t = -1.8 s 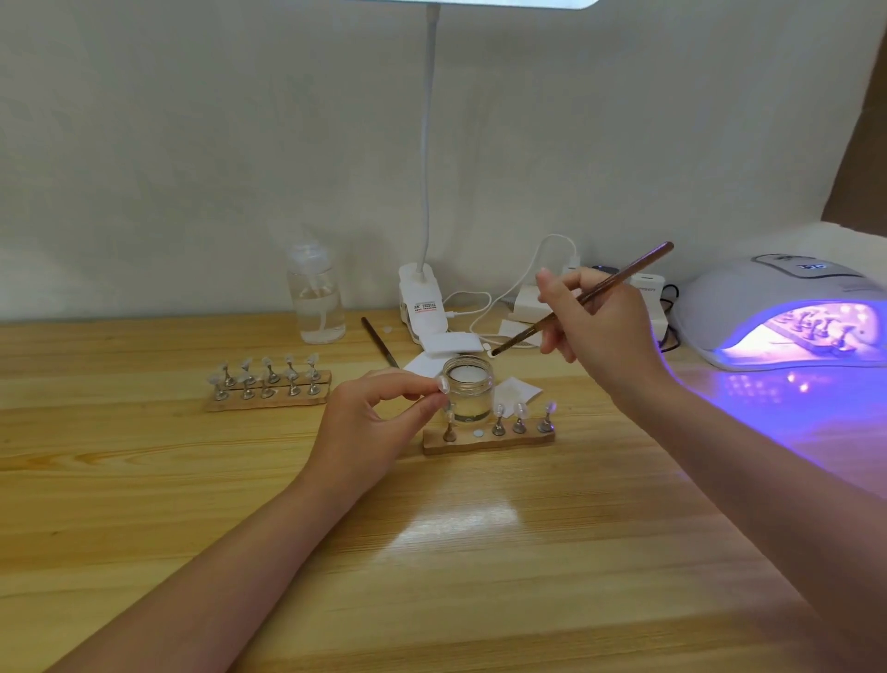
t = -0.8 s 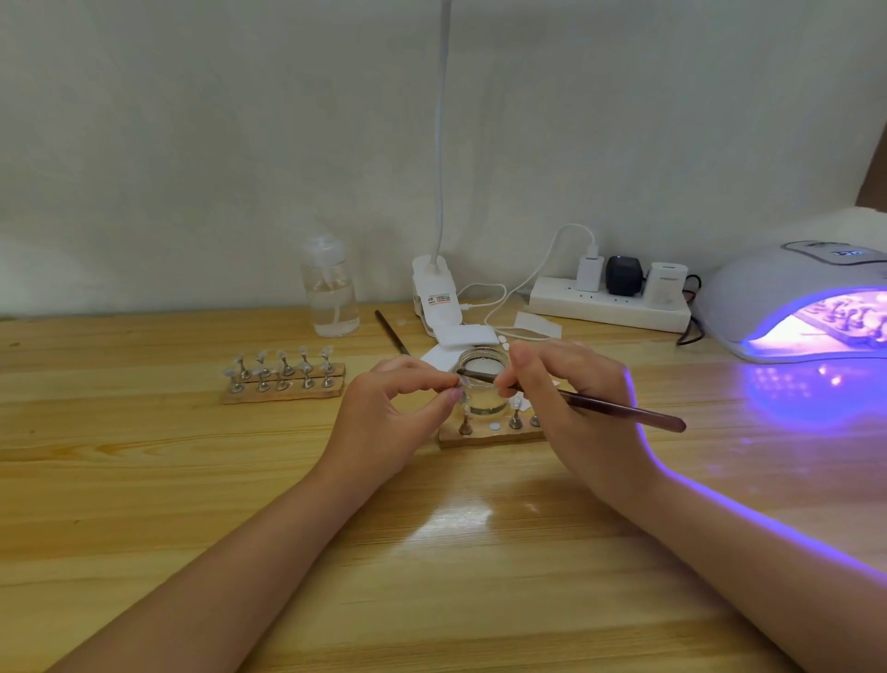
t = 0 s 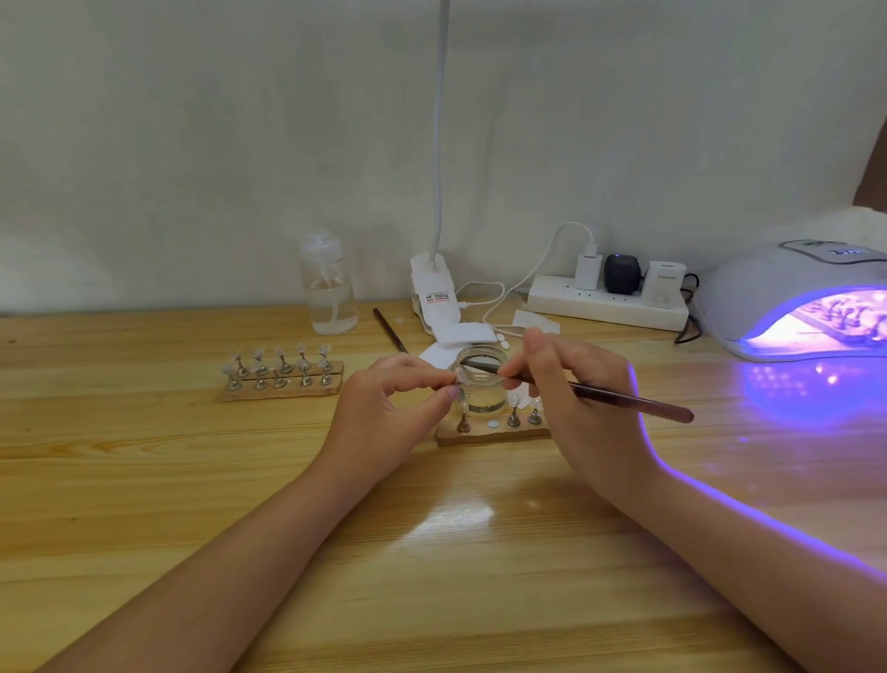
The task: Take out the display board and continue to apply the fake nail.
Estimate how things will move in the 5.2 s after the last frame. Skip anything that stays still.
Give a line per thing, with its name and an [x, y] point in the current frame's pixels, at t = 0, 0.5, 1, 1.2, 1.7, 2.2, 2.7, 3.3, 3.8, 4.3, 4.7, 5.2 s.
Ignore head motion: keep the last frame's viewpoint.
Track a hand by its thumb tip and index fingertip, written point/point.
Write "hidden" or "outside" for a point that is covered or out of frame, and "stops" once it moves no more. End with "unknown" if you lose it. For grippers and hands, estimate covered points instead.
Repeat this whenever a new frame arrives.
brown-handled nail brush: [578, 390] [588, 389] [579, 384] [593, 387] [590, 391] [576, 407] [576, 398] [576, 402] [588, 405] [579, 406] [579, 395] [593, 400]
right hand: [523, 329]/[497, 373] [531, 320]/[505, 385] [531, 326]/[496, 377] [534, 319]/[508, 386] [549, 328]/[509, 373] [531, 344]/[491, 389] [536, 338]/[499, 387] [531, 338]/[497, 387] [543, 337]/[504, 399] [532, 343]/[495, 397] [542, 331]/[498, 378] [552, 334]/[508, 390]

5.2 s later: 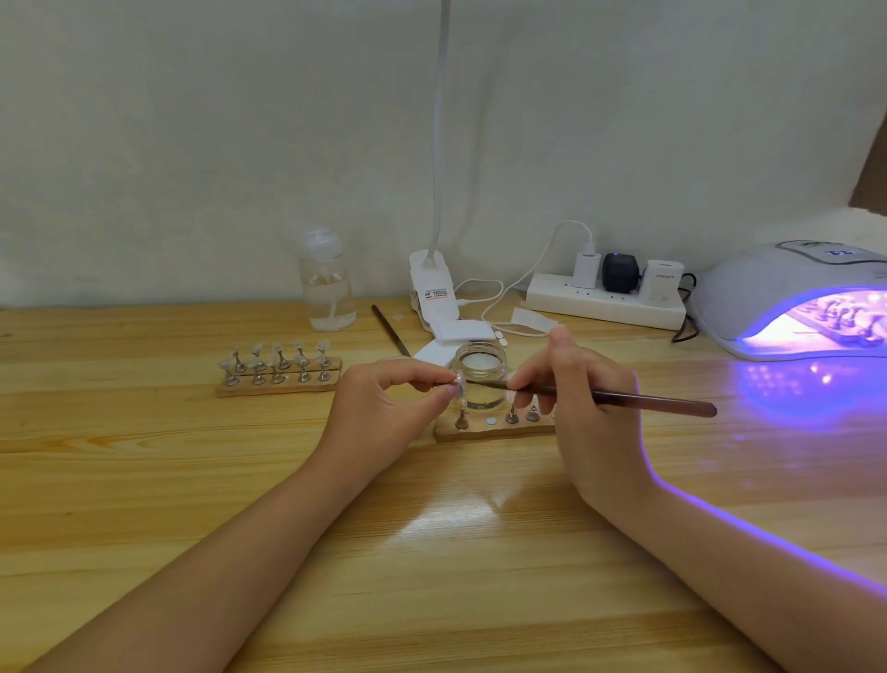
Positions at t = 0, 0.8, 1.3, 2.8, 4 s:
left hand: [458, 387]/[464, 377] [461, 388]/[465, 376] [459, 382]/[467, 368] [447, 379]/[464, 349] [447, 376]/[472, 366]
right hand: [552, 331]/[507, 386] [548, 327]/[506, 381] [552, 336]/[507, 388] [538, 331]/[494, 389] [527, 326]/[495, 384]

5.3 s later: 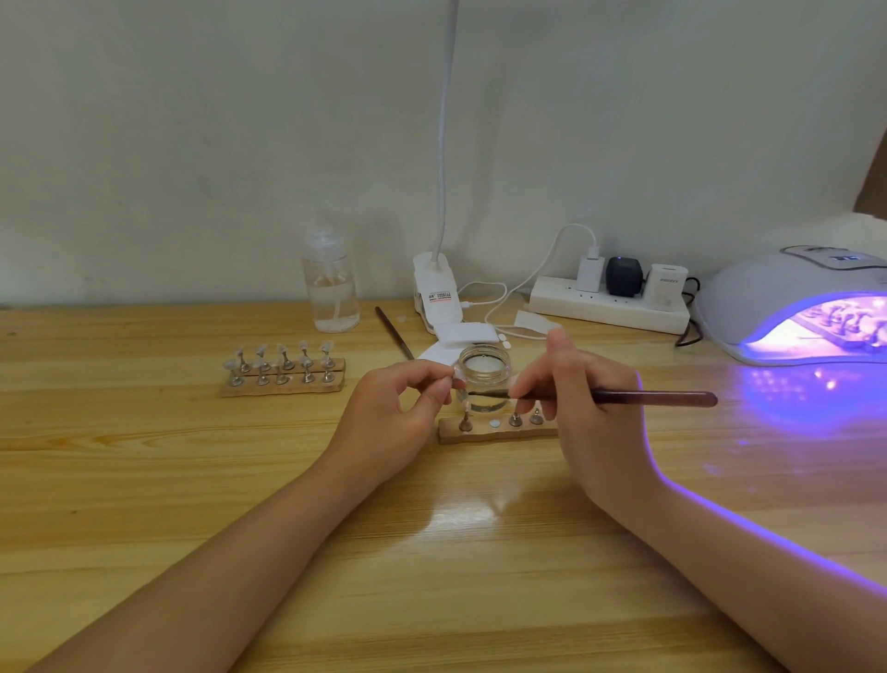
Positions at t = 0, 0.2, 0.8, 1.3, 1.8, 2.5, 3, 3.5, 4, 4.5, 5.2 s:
brown-handled nail brush: [592, 395] [575, 391] [578, 390] [591, 393] [583, 396] [599, 389] [580, 405] [572, 403] [577, 404] [588, 409] [589, 402]
left hand: [448, 379]/[470, 390] [450, 379]/[467, 386] [452, 381]/[472, 389] [450, 379]/[470, 389] [448, 378]/[469, 382] [456, 381]/[475, 376] [461, 389]/[467, 374] stops
right hand: [548, 315]/[508, 392] [531, 328]/[497, 374] [536, 324]/[498, 372] [551, 318]/[506, 387] [548, 330]/[500, 391] [564, 323]/[514, 386] [540, 344]/[498, 393] [533, 342]/[496, 387] [529, 341]/[498, 383] [544, 344]/[503, 396] [552, 331]/[507, 387]

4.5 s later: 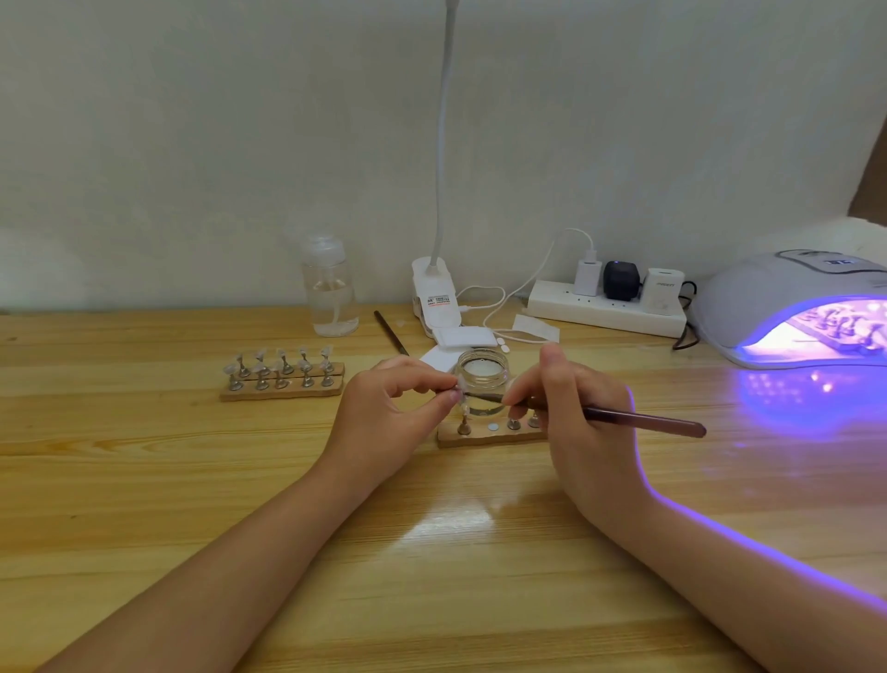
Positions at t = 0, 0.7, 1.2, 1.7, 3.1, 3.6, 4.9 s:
brown-handled nail brush: [585, 412] [586, 404] [570, 415] [573, 407] [602, 395] [541, 413] [550, 422]
metal nail stand with fake nail: [453, 389] [451, 385] [449, 380] [451, 382] [454, 376] [470, 393] [493, 417]
left hand: [460, 395]/[469, 376] [461, 392]/[469, 377] [462, 390]/[464, 373] [451, 389]/[462, 377] [458, 387]/[471, 374] [480, 405]/[485, 386] [476, 438]/[464, 398]
right hand: [542, 348]/[501, 399] [549, 335]/[505, 390] [532, 357]/[487, 413] [533, 341]/[496, 388] [549, 325]/[521, 355] [465, 406]/[483, 369] [482, 424]/[498, 394]

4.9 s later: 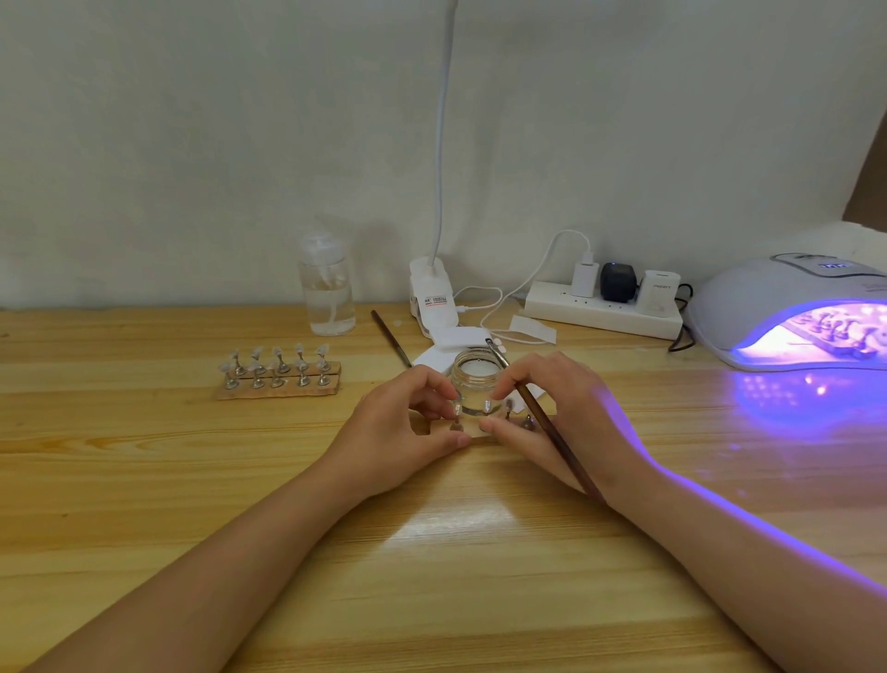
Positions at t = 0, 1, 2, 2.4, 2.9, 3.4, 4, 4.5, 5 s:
brown-handled nail brush: [546, 423] [547, 424] [535, 298] [505, 311] [555, 296] [580, 286] [614, 297] [577, 376] [569, 385]
metal nail stand with fake nail: [509, 413] [506, 411] [442, 375] [441, 374] [443, 376] stops
left hand: [472, 438]/[460, 399] [494, 423]/[473, 378] [454, 380]/[461, 370] [453, 381]/[461, 372] [451, 385]/[462, 376] [451, 385]/[464, 376] [452, 389]/[466, 375] stops
right hand: [478, 425]/[495, 395] [486, 399]/[497, 383] [486, 278]/[498, 327] [450, 303]/[488, 337] [514, 270]/[537, 312] [544, 251]/[558, 299] [582, 250]/[573, 295] [540, 314]/[498, 357] [533, 328]/[493, 365]

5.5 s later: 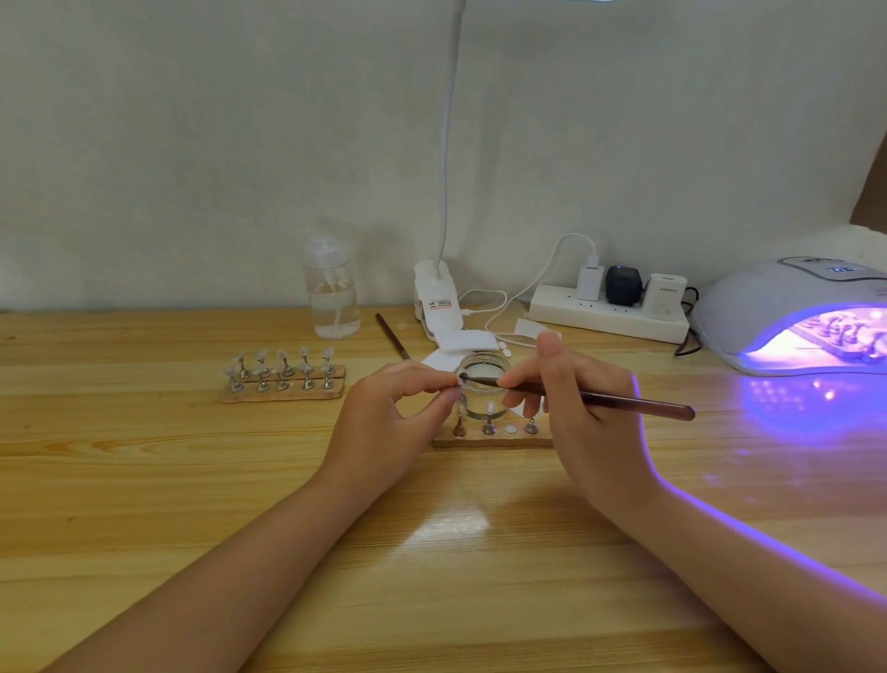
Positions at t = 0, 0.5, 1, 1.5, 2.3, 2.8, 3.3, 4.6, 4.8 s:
brown-handled nail brush: [577, 395] [596, 386] [584, 387] [597, 387] [591, 392] [570, 394] [578, 393] [587, 389] [598, 387]
right hand: [537, 335]/[496, 378] [561, 321]/[511, 369] [552, 318]/[501, 371] [564, 323]/[511, 373] [550, 329]/[509, 388] [529, 341]/[492, 386] [536, 331]/[497, 375] [555, 331]/[505, 393] [570, 328]/[515, 382]

